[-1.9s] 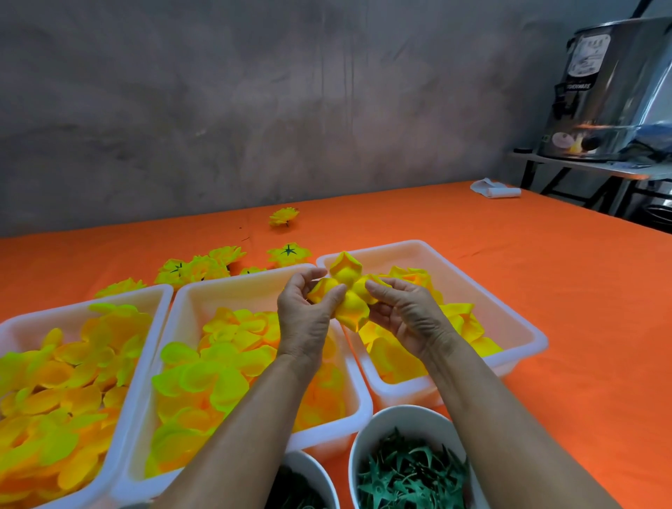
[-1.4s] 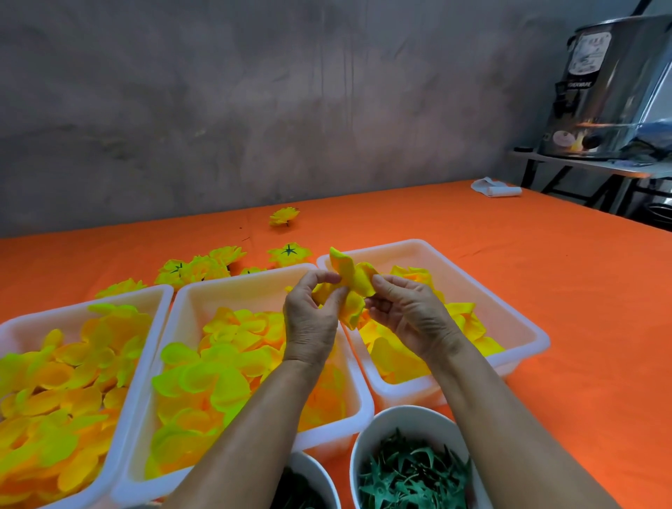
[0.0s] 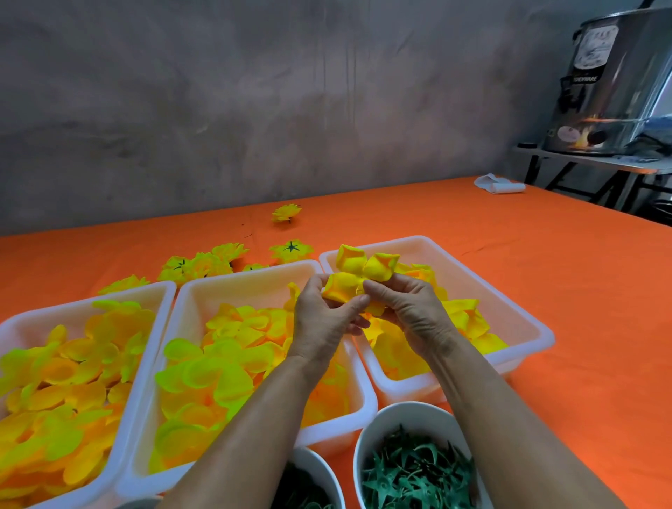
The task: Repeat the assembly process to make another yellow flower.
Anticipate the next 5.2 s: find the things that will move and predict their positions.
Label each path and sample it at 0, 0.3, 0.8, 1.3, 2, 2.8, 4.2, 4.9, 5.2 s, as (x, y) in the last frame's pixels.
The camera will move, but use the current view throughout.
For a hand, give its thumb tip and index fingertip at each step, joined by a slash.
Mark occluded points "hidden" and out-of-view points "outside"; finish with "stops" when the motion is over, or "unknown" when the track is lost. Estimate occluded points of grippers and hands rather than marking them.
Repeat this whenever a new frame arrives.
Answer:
stack of yellow fabric petals: (359, 275) (350, 270) (358, 263) (345, 264) (368, 282) (393, 280) (401, 292) (371, 266) (373, 265)
yellow four-petal fabric piece: hidden hidden hidden hidden hidden (350, 279) (336, 264) hidden hidden
left hand: (370, 296)/(348, 286) (356, 300)/(330, 269) (342, 286)/(353, 288) (354, 293)/(344, 278) (366, 290)/(360, 272) (326, 277)/(330, 282) (313, 273)/(318, 278) (357, 290)/(352, 288) (370, 296)/(366, 293)
right hand: (363, 285)/(357, 275) (359, 293)/(367, 299) (368, 281)/(374, 286) (363, 284)/(360, 288) (365, 280)/(377, 295) (385, 286)/(399, 282) (395, 301)/(398, 277) (348, 281)/(357, 306) (370, 291)/(364, 304)

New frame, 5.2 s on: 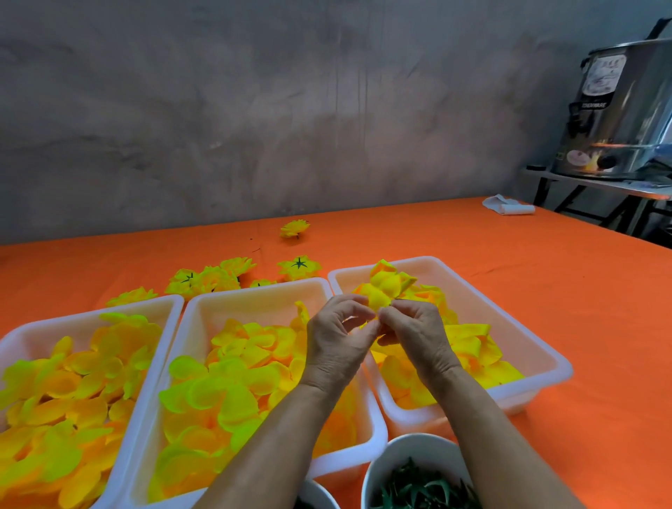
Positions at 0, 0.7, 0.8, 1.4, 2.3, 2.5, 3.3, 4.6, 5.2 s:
stack of yellow fabric petals: (384, 287) (367, 291) (367, 290) (363, 288) (375, 296) (384, 303) (446, 291) hidden hidden
yellow four-petal fabric piece: hidden hidden hidden hidden hidden (361, 303) (342, 282) hidden hidden
left hand: (380, 319)/(377, 316) (366, 311)/(359, 292) (363, 313)/(355, 290) (357, 308)/(352, 296) (355, 297)/(354, 289) (345, 306)/(351, 296) (332, 294)/(347, 291) (337, 316)/(327, 296) (270, 335)/(268, 320)
right hand: (380, 313)/(374, 326) (377, 315)/(371, 326) (373, 314)/(369, 326) (372, 307)/(371, 310) (374, 302)/(388, 312) (381, 307)/(393, 303) (427, 286)/(428, 300) (389, 335)/(413, 325) (406, 343)/(399, 345)

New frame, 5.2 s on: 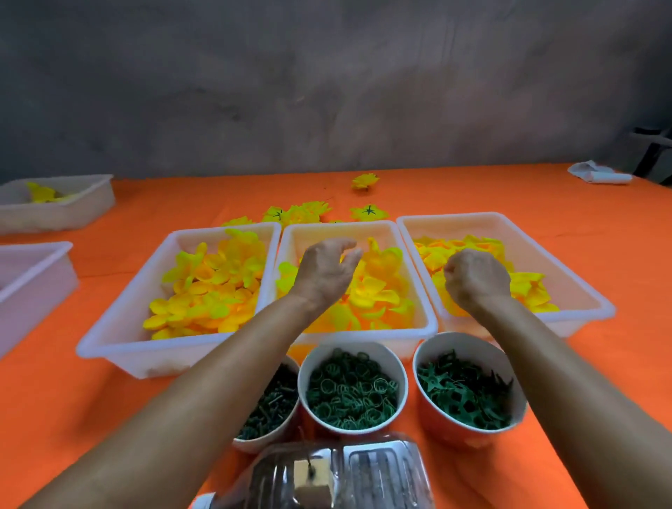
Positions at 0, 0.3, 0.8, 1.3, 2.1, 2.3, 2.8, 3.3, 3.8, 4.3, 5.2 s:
small dark green plastic tube: hidden hidden hidden hidden (261, 350) (274, 341) (303, 363) (320, 379) (317, 399) (291, 431) (291, 433)
left hand: (358, 245)/(354, 238) (315, 266)/(316, 269) (238, 335)/(242, 333) (275, 387)/(292, 366) (268, 353)/(262, 358) (282, 343)/(275, 354) (316, 370)/(305, 377) (295, 418)/(294, 424) (304, 430)/(304, 427) (310, 434)/(306, 428) (313, 426)/(298, 444)
right hand: (461, 272)/(454, 275) (406, 272)/(409, 277) (342, 318)/(341, 323) (301, 347)/(302, 351) (315, 348)/(313, 357) (285, 352)/(282, 344) (304, 356)/(304, 365) (325, 361)/(327, 369) (327, 402)/(319, 375) (302, 440)/(288, 398) (297, 445)/(286, 403)

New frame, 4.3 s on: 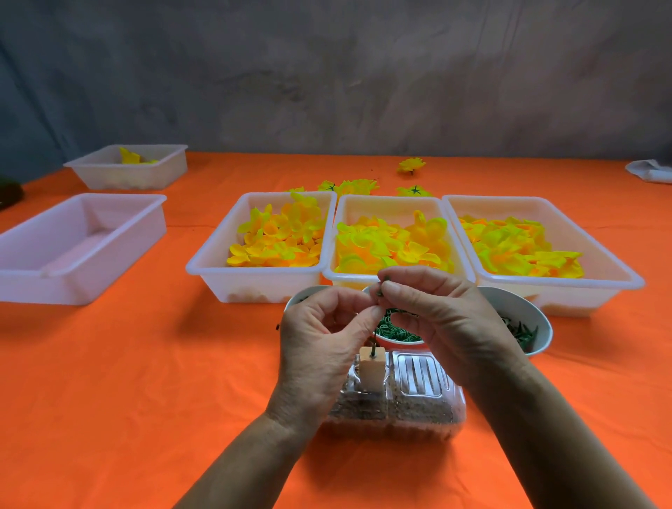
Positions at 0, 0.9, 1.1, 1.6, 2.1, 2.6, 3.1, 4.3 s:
small dark green plastic tube: (380, 292) (377, 298) (375, 299) (375, 302) (374, 306) (372, 329) (374, 340) (374, 345)
left hand: (385, 308)/(381, 306) (386, 306)/(376, 314) (387, 304)/(375, 315) (388, 304)/(378, 311) (392, 310)/(377, 317) (360, 320)/(374, 314) (377, 344)/(376, 338) (372, 342)/(379, 335)
right hand: (390, 292)/(376, 277) (385, 299)/(371, 284) (384, 301)/(372, 286) (377, 314)/(371, 297) (370, 313)/(370, 300) (370, 331)/(369, 326) (370, 341)/(375, 340) (379, 347)/(375, 338)

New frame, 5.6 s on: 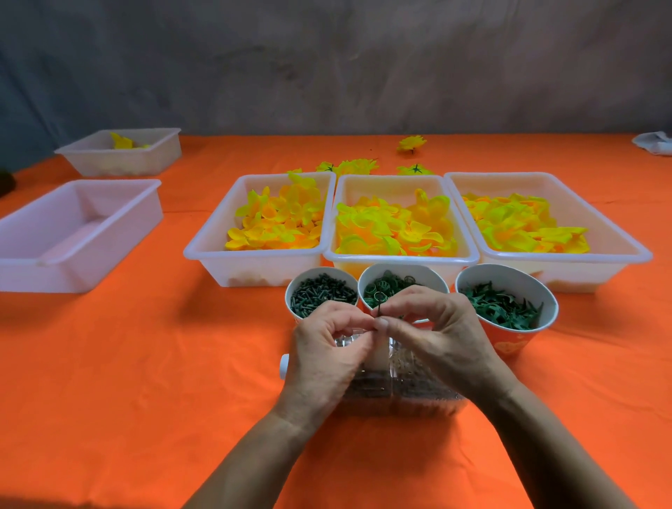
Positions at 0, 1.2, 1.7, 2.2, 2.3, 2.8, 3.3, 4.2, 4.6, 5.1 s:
yellow rounded petal layer: hidden hidden hidden hidden hidden hidden hidden hidden (264, 198) (329, 205)
left hand: (385, 327)/(386, 326) (383, 331)/(378, 328) (383, 326)/(379, 328) (384, 328)/(379, 328) (386, 329)/(381, 328) (387, 327)/(381, 331) (329, 253)/(335, 248) (297, 251)/(276, 243) (276, 206)/(265, 222) (315, 195)/(323, 214)
right hand: (375, 322)/(371, 316) (369, 304)/(373, 305) (370, 324)/(375, 320) (380, 327)/(373, 325) (384, 322)/(377, 318) (372, 326)/(376, 324) (372, 322)/(373, 320) (370, 290)/(364, 285) (380, 288)/(375, 282) (387, 219)/(378, 214)

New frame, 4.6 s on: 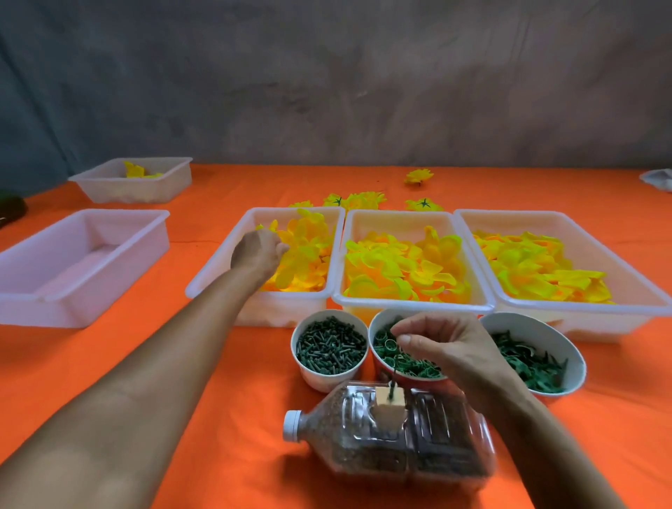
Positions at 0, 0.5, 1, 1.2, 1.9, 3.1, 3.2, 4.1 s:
yellow rounded petal layer: (273, 236) (341, 252) (388, 296) (399, 307) (391, 293) (395, 346) (395, 348) (401, 344)
left hand: (285, 244)/(273, 260) (327, 241)/(335, 262) (361, 275)/(374, 299) (362, 275)/(378, 299) (379, 292)/(374, 290) (379, 337)/(381, 321) (380, 340)/(382, 327) (380, 342)/(386, 336)
right hand: (395, 343)/(390, 339) (405, 275)/(393, 265) (397, 316)/(378, 303) (409, 325)/(388, 310) (392, 300)/(395, 297) (394, 350)/(398, 330) (394, 351)/(396, 333) (445, 309)/(431, 298)

